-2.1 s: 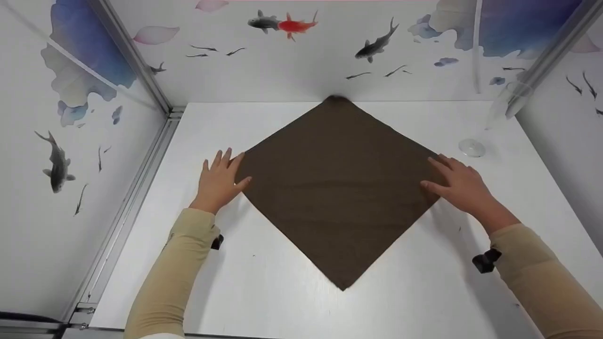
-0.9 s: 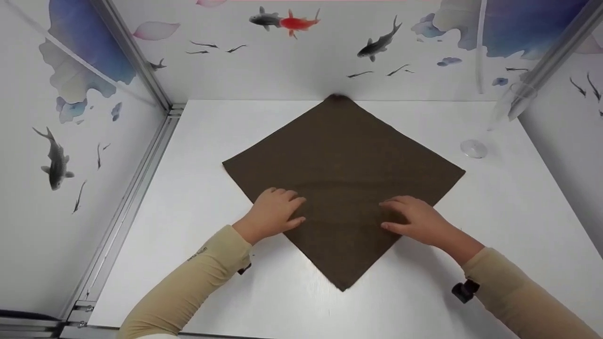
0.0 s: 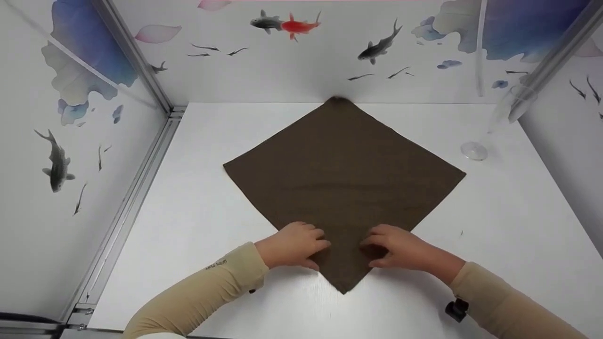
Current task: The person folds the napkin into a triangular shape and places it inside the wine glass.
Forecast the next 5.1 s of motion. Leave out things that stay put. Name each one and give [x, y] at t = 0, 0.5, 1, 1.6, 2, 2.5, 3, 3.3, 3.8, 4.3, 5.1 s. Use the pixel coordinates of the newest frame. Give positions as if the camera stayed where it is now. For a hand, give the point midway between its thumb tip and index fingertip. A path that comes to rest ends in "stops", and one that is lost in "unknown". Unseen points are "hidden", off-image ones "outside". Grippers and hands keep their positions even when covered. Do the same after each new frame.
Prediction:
left hand: [325, 258] [325, 263] [328, 262] [327, 253] [326, 251] [325, 250] [324, 248] [328, 240] [322, 236] [319, 234] [311, 240]
right hand: [370, 257] [372, 270] [372, 269] [371, 268] [371, 260] [373, 253] [373, 247] [376, 240] [377, 234] [380, 234] [380, 228]

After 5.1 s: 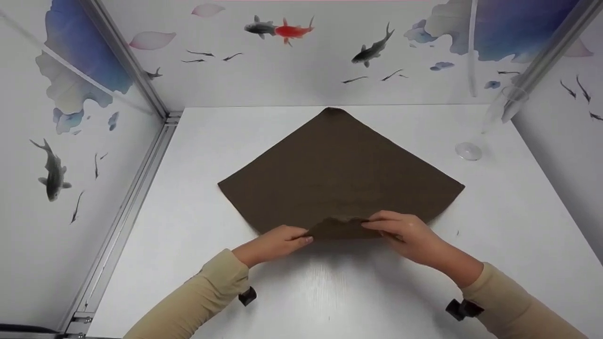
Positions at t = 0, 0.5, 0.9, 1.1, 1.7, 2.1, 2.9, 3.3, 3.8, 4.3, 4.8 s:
brown cloth napkin: [339, 187] [340, 186] [340, 184] [339, 182] [338, 175] [338, 175] [337, 183] stops
left hand: [308, 244] [314, 238] [303, 232] [298, 226] [285, 210] [278, 212] [273, 221] [271, 227] [269, 226] [264, 218] [258, 208]
right hand: [376, 230] [376, 225] [381, 216] [382, 208] [381, 176] [381, 178] [384, 199] [385, 207] [375, 186] [369, 164] [364, 148]

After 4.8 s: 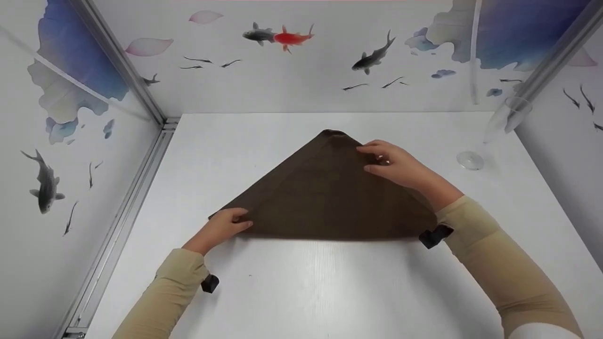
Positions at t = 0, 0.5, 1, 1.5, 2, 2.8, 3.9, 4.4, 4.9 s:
brown cloth napkin: [334, 197] [335, 195] [334, 192] [335, 191] [334, 190] [335, 186] stops
left hand: [256, 219] [247, 214] [245, 211] [247, 204] [246, 203] [245, 197] [242, 192] stops
right hand: [364, 160] [362, 150] [362, 145] [356, 149] [350, 155] [344, 148] [342, 145] [352, 137] [363, 142]

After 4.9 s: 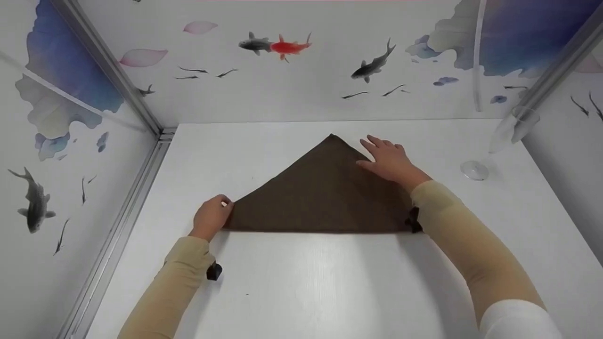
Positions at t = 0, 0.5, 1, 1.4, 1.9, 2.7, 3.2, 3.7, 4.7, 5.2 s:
left hand: [237, 205] [243, 202] [268, 212] [297, 224] [312, 235] [303, 236] [303, 230] [303, 213] stops

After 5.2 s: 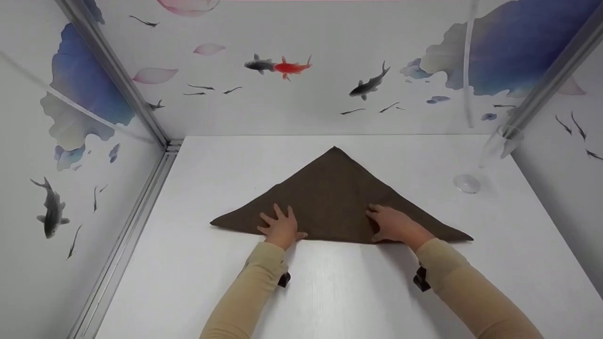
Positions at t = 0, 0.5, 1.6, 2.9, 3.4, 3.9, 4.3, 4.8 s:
brown cloth napkin: [334, 205] [334, 206] [336, 199] [336, 192] stops
left hand: [303, 221] [302, 223] [301, 210] [323, 208] stops
right hand: [373, 226] [373, 228] [369, 222] [364, 216] [368, 218] [378, 219] [373, 221] [366, 222]

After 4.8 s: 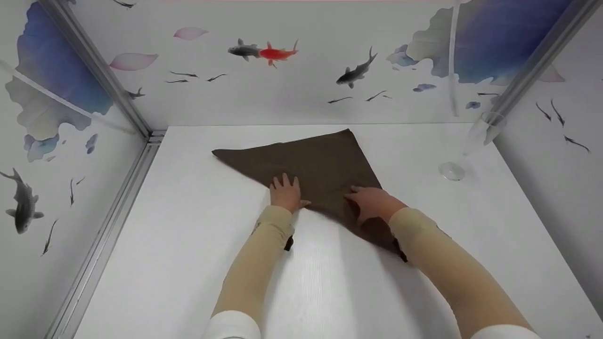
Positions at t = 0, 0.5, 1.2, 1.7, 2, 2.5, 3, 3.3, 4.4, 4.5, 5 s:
left hand: [307, 191] [319, 195] [316, 189] [313, 186] [313, 186] [318, 187] [331, 217] [344, 238] [333, 244] [331, 245] [322, 247]
right hand: [354, 210] [351, 209] [346, 209] [341, 207] [340, 212] [338, 213] [342, 207] [340, 210] [354, 182] stops

